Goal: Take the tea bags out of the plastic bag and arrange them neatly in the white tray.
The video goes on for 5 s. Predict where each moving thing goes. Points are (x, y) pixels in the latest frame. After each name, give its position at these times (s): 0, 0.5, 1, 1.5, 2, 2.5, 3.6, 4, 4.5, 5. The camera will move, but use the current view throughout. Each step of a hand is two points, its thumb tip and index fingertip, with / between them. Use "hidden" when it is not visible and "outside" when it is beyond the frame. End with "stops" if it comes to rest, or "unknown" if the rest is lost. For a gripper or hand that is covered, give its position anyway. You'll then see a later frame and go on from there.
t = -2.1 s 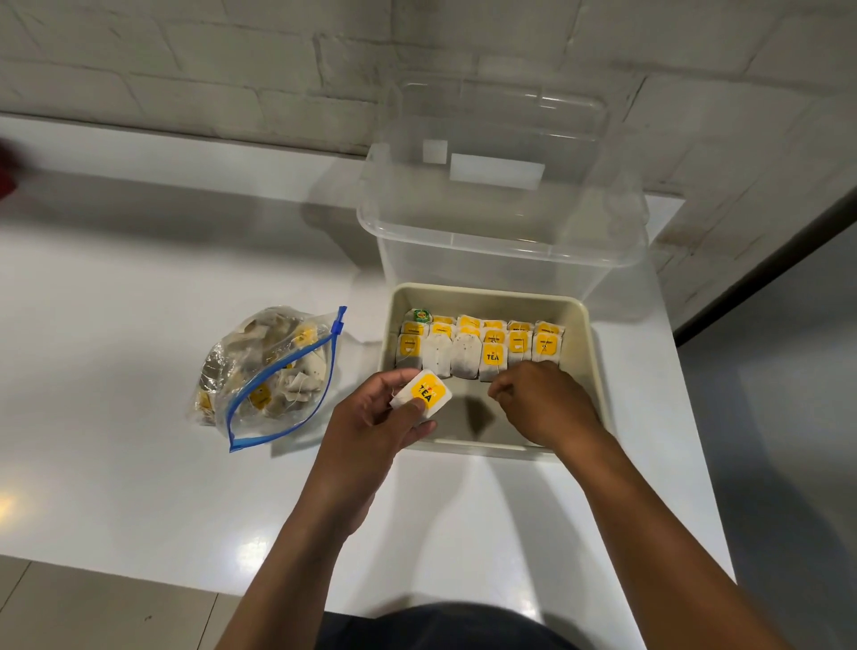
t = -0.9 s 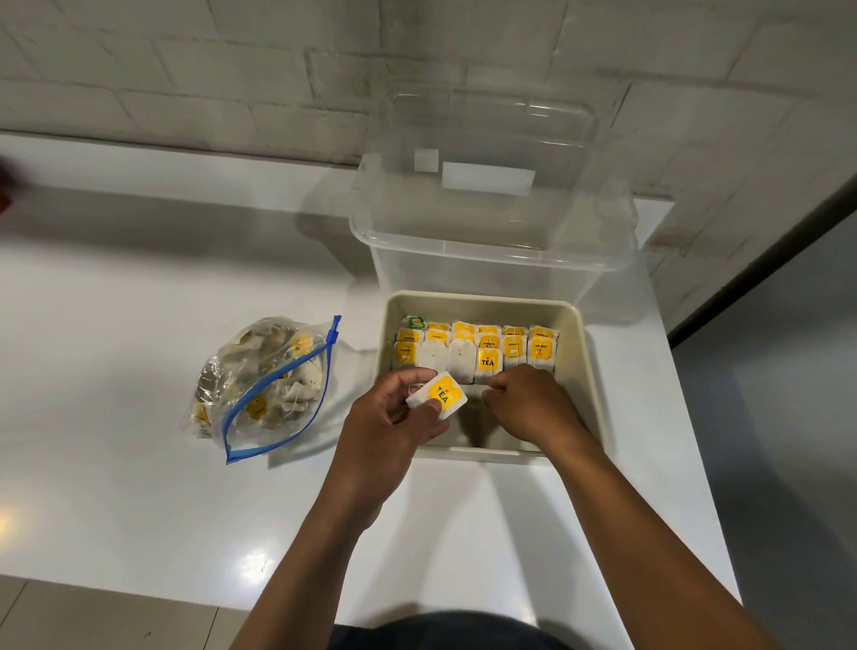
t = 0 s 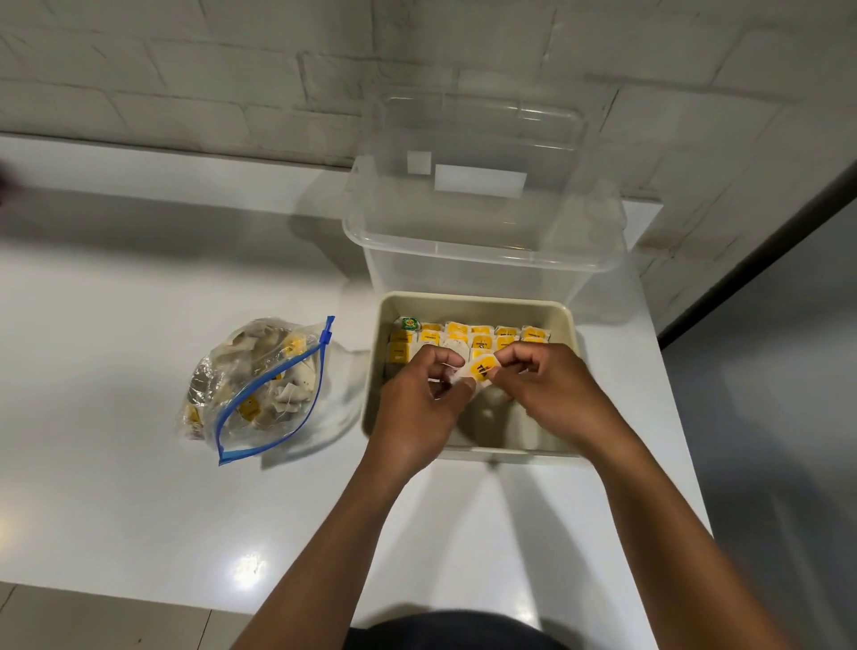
clear zip bag with blue seal: (258, 389) (258, 389) (258, 389) (258, 389) (258, 389) (258, 389) (258, 389) (258, 389) (227, 374) (230, 368)
tea bag with yellow tag: (479, 370) (510, 389) (508, 368) stops
left hand: (471, 384)/(463, 366) (446, 418)/(450, 395) (448, 417)/(449, 393) (447, 417)/(448, 394) (448, 419)/(450, 397) (449, 419)/(451, 397) (425, 410)/(435, 397) (299, 425)/(315, 406) (220, 427)/(237, 382) (232, 416)/(245, 372)
right hand: (500, 362)/(495, 366) (519, 378)/(520, 366) (521, 361)/(517, 348) (532, 358)/(528, 355) (519, 409)/(509, 407) (519, 400)/(509, 398) (464, 387)/(465, 396) (315, 419)/(298, 418) (290, 397)/(282, 395) (270, 383)/(269, 388)

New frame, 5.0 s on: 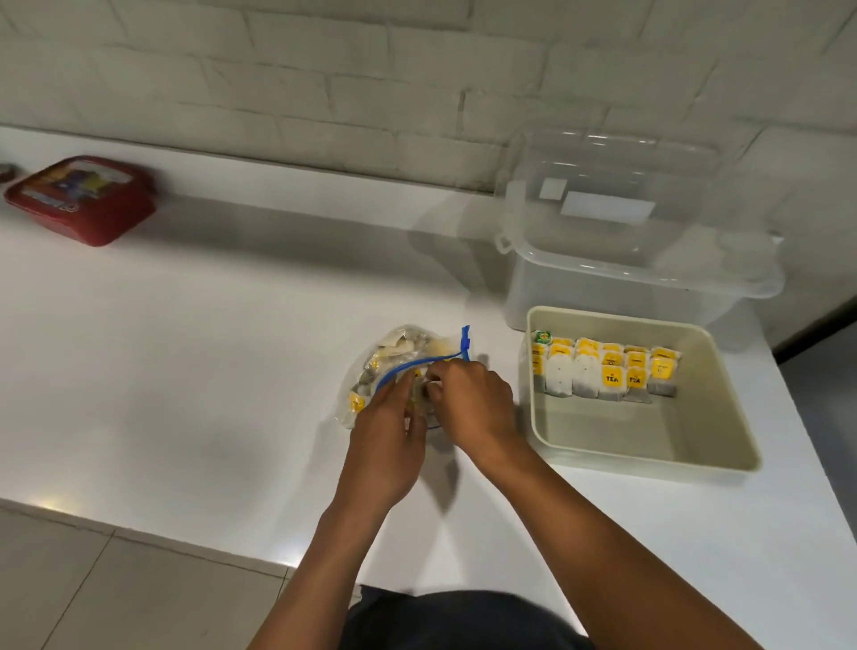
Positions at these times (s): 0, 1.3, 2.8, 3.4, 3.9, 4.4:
clear zip bag with blue seal: (404, 365) (415, 382) stops
tea bag with loose yellow tag: hidden (439, 377) (680, 355) (684, 379) (690, 398) (675, 389)
tea bag with yellow tag: hidden (403, 382) (604, 374) (620, 382) (608, 401) (607, 409)
left hand: (416, 408)/(426, 369) (404, 391)/(408, 367) (600, 366)/(610, 355) (611, 382)/(621, 377) (598, 395)/(613, 393) (596, 402)/(608, 399)
right hand: (441, 381)/(434, 386) (448, 377)/(436, 360) (696, 342)/(690, 348) (705, 368)/(689, 370) (709, 386)/(694, 383) (699, 375)/(694, 365)

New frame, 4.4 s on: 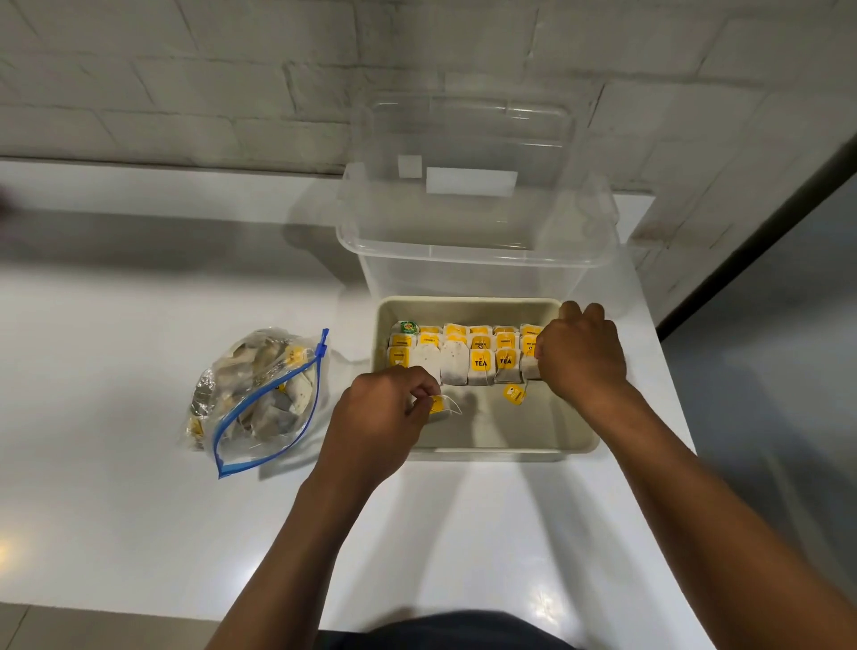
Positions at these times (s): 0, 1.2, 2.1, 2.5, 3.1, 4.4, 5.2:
tea bag with yellow tag: (438, 403) (431, 402) (430, 405) (430, 407) (429, 407) (396, 397) (394, 384)
left hand: (427, 397)/(438, 393) (419, 398)/(432, 393) (419, 400)/(430, 395) (419, 402)/(430, 396) (418, 404)/(427, 398) (348, 398)/(352, 390) (355, 408)/(362, 401)
right hand: (549, 352)/(549, 342) (542, 369)/(546, 351) (522, 413)/(517, 412) (524, 401)/(520, 379) (515, 398)/(517, 403) (404, 384)/(404, 389) (411, 363)/(404, 372)

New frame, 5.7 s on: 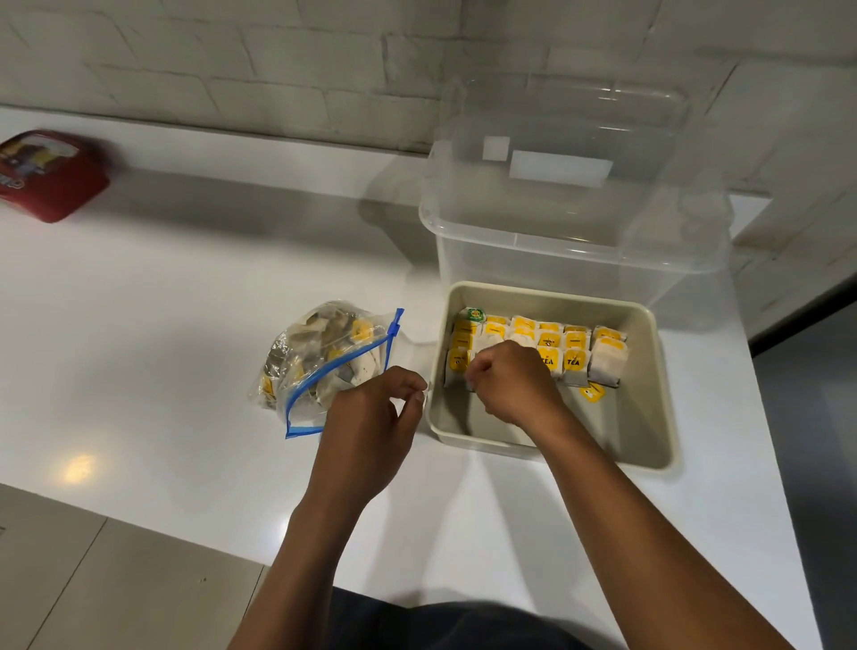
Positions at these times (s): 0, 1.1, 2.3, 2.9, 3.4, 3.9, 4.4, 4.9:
clear zip bag with blue seal: (323, 360) (305, 341) stops
tea bag with yellow tag: hidden hidden (319, 364) (317, 376) (338, 353) (335, 352) (350, 355) (330, 366)
tea bag with loose yellow tag: hidden hidden (298, 384) (279, 389) (281, 395) (302, 412) (294, 407) (284, 404)
left hand: (417, 393)/(424, 387) (276, 412)/(300, 351) (299, 383)/(309, 366) (277, 379)/(281, 378) (267, 377)/(277, 372) (310, 376)/(311, 357) (290, 371)/(295, 378) (283, 366)/(286, 377)
right hand: (481, 371)/(463, 381) (315, 394)/(303, 390) (328, 373)/(326, 365) (312, 371)/(324, 379) (333, 362)/(330, 349) (332, 358)/(320, 351) (352, 362)/(343, 355) (324, 375)/(314, 349)

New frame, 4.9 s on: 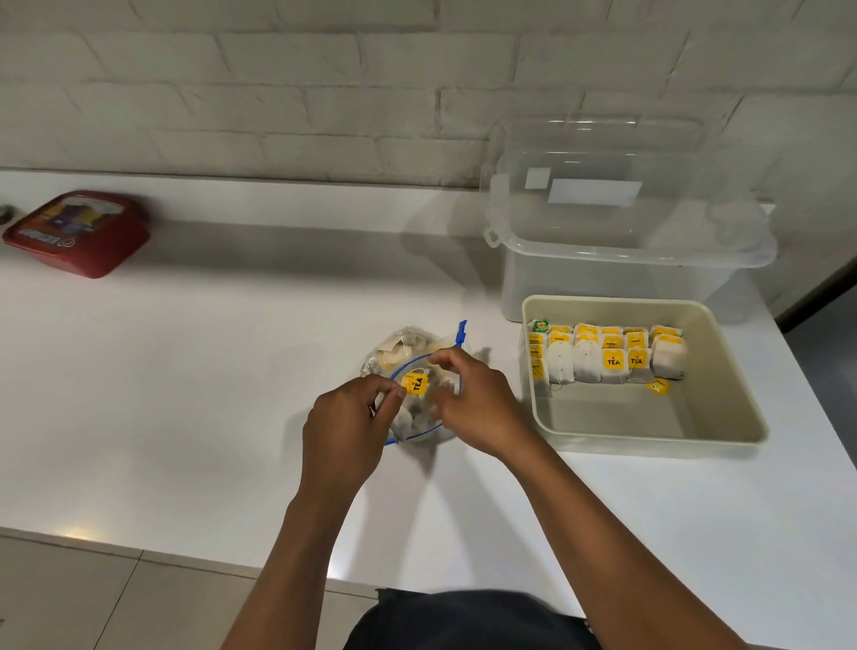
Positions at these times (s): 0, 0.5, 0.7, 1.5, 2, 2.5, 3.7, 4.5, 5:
tea bag with yellow tag: (439, 382) (426, 388) (428, 387) (479, 363) (509, 360) (628, 323) (568, 380) hidden hidden
tea bag with loose yellow tag: (400, 422) (407, 425) (412, 424) (466, 424) (513, 414) (562, 371) (509, 377) (574, 368) (609, 362)
left hand: (396, 386)/(398, 396) (405, 393)/(408, 399) (408, 388)/(411, 397) (471, 394)/(469, 387) (519, 367)/(524, 370) (564, 353)/(568, 353) (497, 369)/(510, 345) (571, 357)/(574, 354) (611, 368)/(603, 337)
right hand: (434, 390)/(421, 368) (435, 378)/(436, 382) (430, 386)/(431, 371) (480, 365)/(482, 341) (540, 356)/(518, 347) (646, 314)/(649, 316) (579, 367)/(565, 371) (597, 343)/(581, 340) (614, 362)/(621, 363)

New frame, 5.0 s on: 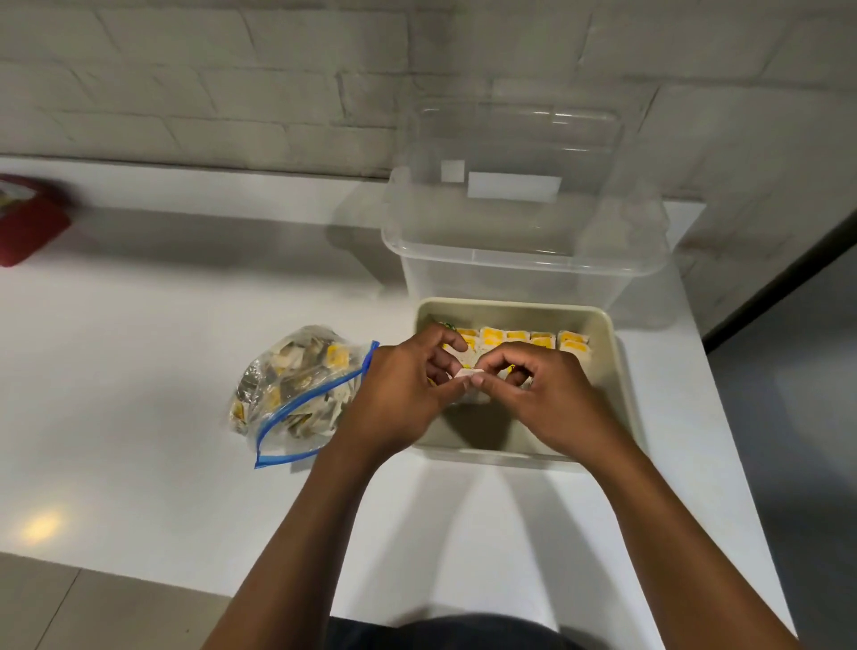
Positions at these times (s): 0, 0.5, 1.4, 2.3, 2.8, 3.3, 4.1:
clear zip bag with blue seal: (297, 391) (297, 391) (297, 391) (272, 387) (252, 380) (187, 419) (187, 419)
tea bag with loose yellow tag: (470, 375) (491, 405) (490, 383) stops
white tea bag: hidden hidden hidden hidden hidden (293, 397) (268, 403)
left hand: (471, 381)/(465, 348) (411, 385)/(422, 365) (406, 394)/(411, 382) (314, 420)/(328, 402) (279, 436)/(297, 393) (291, 417)/(294, 407) (274, 394)/(277, 371)
right hand: (475, 376)/(480, 377) (493, 392)/(496, 396) (498, 365)/(502, 361) (343, 409)/(330, 406) (330, 414)/(318, 402) (283, 411)/(290, 400) (277, 383)/(252, 391)

